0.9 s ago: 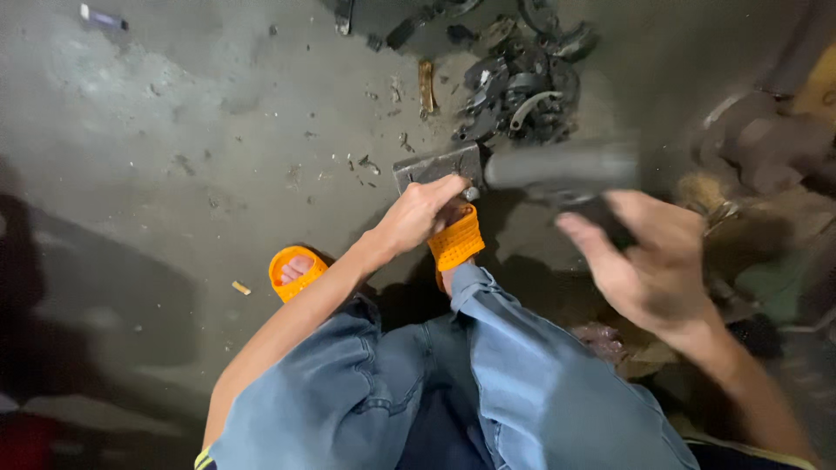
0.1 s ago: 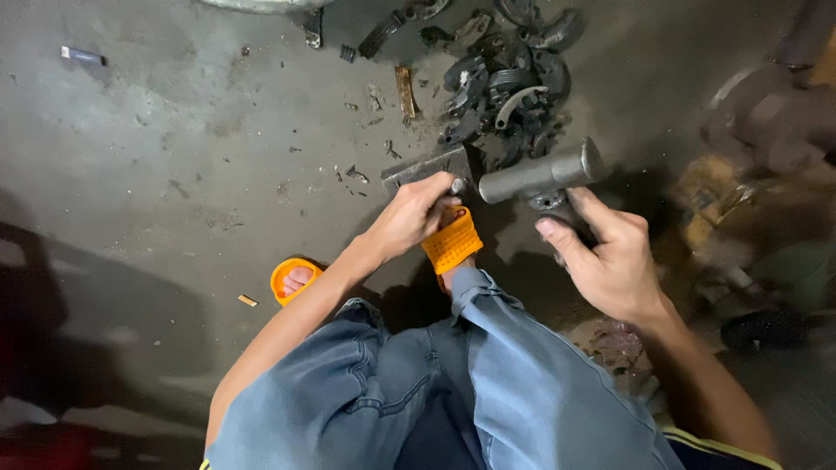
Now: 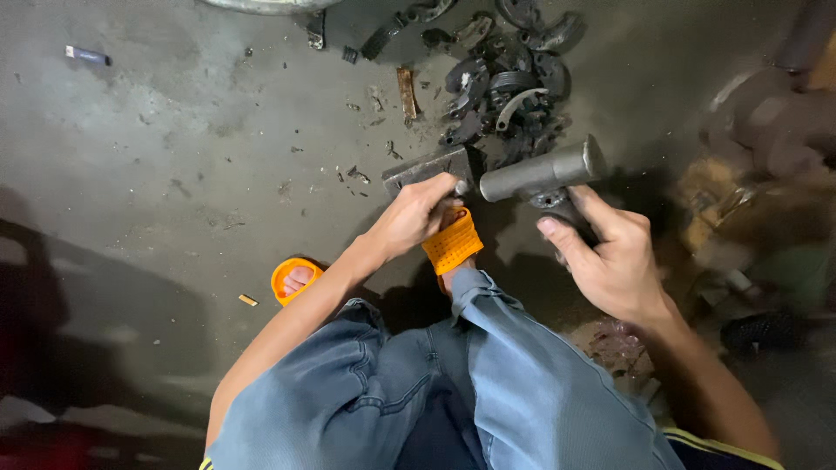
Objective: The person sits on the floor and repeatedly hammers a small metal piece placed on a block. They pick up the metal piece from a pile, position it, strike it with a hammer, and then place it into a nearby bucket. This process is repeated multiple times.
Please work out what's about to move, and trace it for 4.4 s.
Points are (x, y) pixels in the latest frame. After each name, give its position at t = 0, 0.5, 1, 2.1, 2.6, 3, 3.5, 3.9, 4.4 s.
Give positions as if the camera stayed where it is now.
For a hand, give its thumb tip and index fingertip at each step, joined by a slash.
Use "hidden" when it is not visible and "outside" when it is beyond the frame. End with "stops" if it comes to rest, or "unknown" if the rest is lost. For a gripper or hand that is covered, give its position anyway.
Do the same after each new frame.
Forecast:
steel hammer with black handle: (549, 191) (553, 186) (601, 165) (543, 164) (554, 167) (463, 177) (443, 270) (495, 320) (547, 242)
steel chisel: (460, 189) (467, 191) (475, 190) (476, 185) (470, 194) (278, 140) (287, 162) (281, 173) (281, 173)
curved metal brake shoe: hidden hidden hidden hidden hidden (426, 205) (426, 205) (442, 186) (400, 161)
left hand: (456, 200)/(453, 204) (451, 205)/(452, 203) (441, 214)/(447, 202) (466, 199)/(463, 194) (444, 217)/(461, 200) (286, 167)/(264, 169) (334, 183)/(331, 176) (427, 190)/(427, 185) (406, 177)/(387, 162)
right hand: (550, 222)/(547, 193) (558, 214)/(555, 211) (592, 201)/(605, 208) (540, 181)/(546, 173) (556, 198)/(566, 183) (470, 203)/(467, 180) (428, 279)/(441, 278) (481, 333)/(493, 329) (532, 251)/(556, 237)

